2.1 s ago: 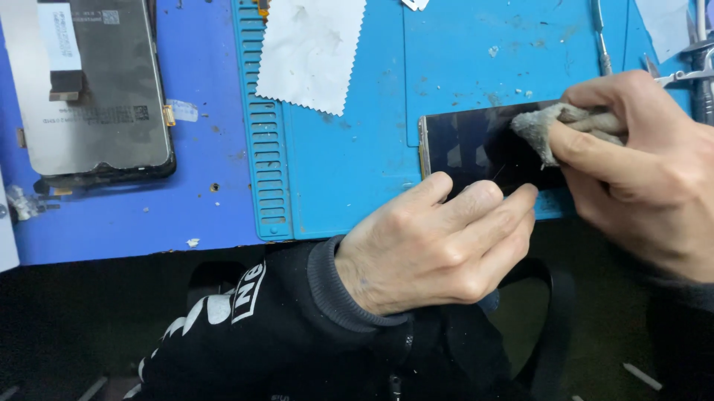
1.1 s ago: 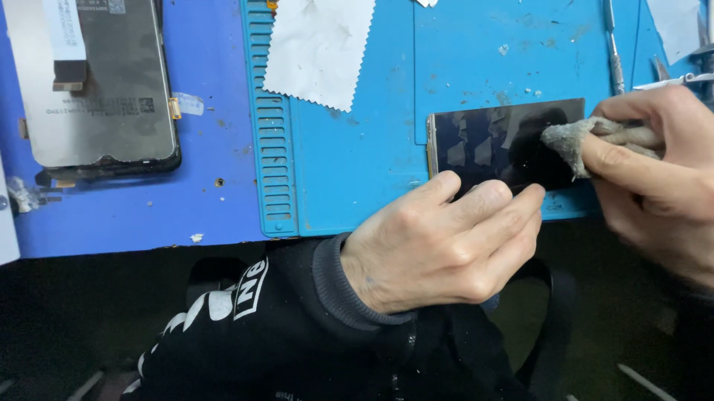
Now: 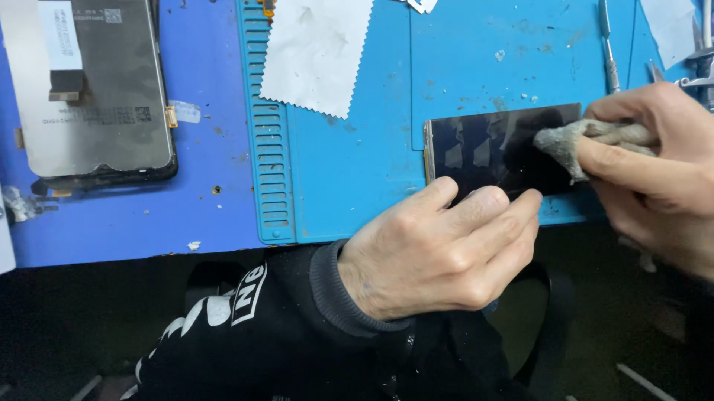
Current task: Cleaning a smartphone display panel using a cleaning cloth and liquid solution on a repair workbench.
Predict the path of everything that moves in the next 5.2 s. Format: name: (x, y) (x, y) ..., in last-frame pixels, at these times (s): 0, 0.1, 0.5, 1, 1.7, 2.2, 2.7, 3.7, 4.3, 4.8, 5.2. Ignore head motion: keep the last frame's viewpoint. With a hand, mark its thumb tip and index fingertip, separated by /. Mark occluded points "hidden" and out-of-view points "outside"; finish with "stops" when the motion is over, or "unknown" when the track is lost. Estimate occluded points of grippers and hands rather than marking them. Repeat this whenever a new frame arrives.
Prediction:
wadded gray cleaning cloth: (577, 139) (573, 134) (555, 132) (557, 130) (557, 133) (551, 130) (580, 135) (558, 118) (567, 126) (557, 116) (574, 129)
right hand: (586, 157)/(556, 136) (585, 161)/(559, 136) (567, 150)/(542, 131) (573, 155)/(553, 134) (572, 161)/(544, 137) (566, 153)/(545, 131) (594, 161)/(564, 135) (569, 149)/(546, 122) (580, 153)/(548, 122) (574, 144)/(552, 120) (580, 155)/(552, 126)

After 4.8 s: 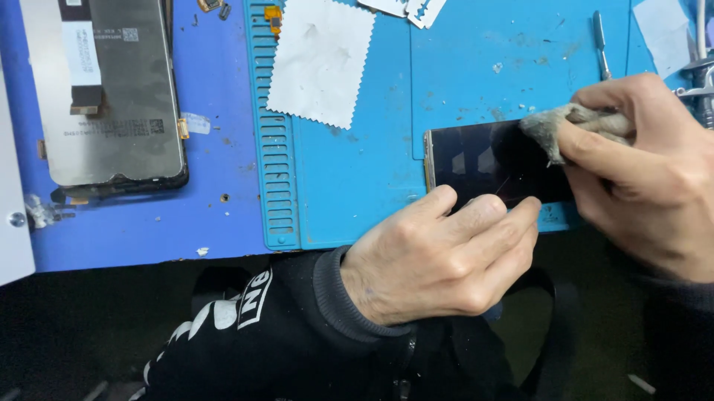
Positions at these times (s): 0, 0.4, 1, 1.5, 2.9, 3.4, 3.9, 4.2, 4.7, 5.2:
wadded gray cleaning cloth: (560, 125) (576, 137) (557, 134) (547, 130) (544, 129) (597, 129) (556, 127) (555, 126) (592, 128) (581, 139)
left hand: (513, 236)/(522, 216) (512, 239)/(518, 213) (512, 241)/(515, 218) (505, 246)/(512, 220) (507, 246)/(510, 224) (510, 242)/(515, 220) stops
right hand: (576, 152)/(555, 129) (583, 163)/(555, 134) (567, 158)/(541, 132) (560, 150)/(532, 129) (560, 150)/(532, 130) (598, 152)/(572, 128) (566, 149)/(550, 129) (569, 148)/(547, 126) (592, 164)/(566, 132) (583, 162)/(568, 140)

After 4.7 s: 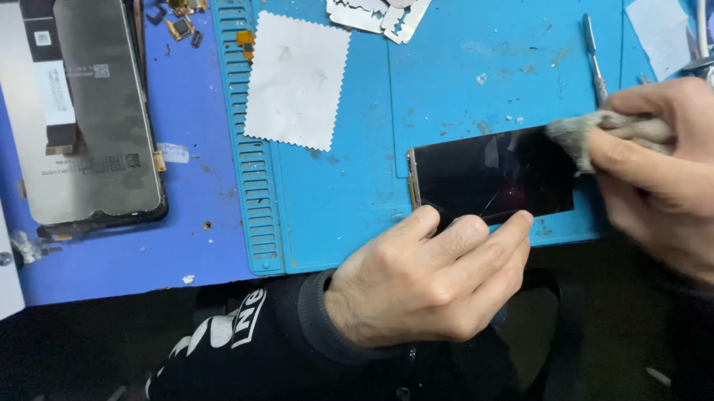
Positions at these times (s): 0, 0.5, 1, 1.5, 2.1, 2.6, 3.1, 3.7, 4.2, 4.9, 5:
wadded gray cleaning cloth: (588, 131) (576, 145) (570, 137) (598, 146) (598, 175) (598, 156) (597, 155) (596, 153) (598, 164) (579, 139) (590, 164)
right hand: (591, 168)/(561, 137) (580, 167)/(562, 146) (588, 161)/(561, 141) (597, 169)/(579, 143) (594, 200)/(578, 169) (596, 178)/(583, 150) (598, 180)/(571, 144) (598, 179)/(578, 151) (596, 186)/(573, 155) (587, 175)/(568, 143) (592, 186)/(574, 154)

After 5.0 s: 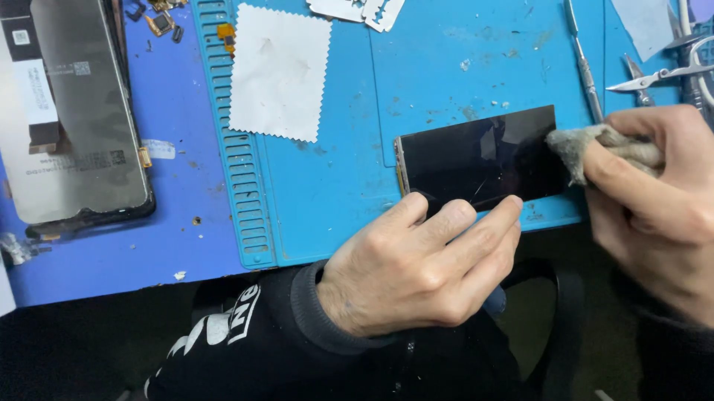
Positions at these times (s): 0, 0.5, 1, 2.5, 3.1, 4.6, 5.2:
wadded gray cleaning cloth: (588, 145) (587, 136) (580, 120) (585, 124) (581, 124) (583, 196) (566, 200)
left hand: (494, 238)/(503, 220) (495, 238)/(503, 219) (497, 240)/(503, 220) (497, 243)/(503, 223) (497, 241)/(504, 222) (498, 247)/(506, 229) (494, 257)/(499, 239)
right hand: (591, 168)/(571, 134) (587, 169)/(572, 135) (584, 161)/(561, 127) (596, 168)/(572, 129) (587, 164)/(561, 126) (590, 213)/(566, 189) (583, 216)/(543, 187)

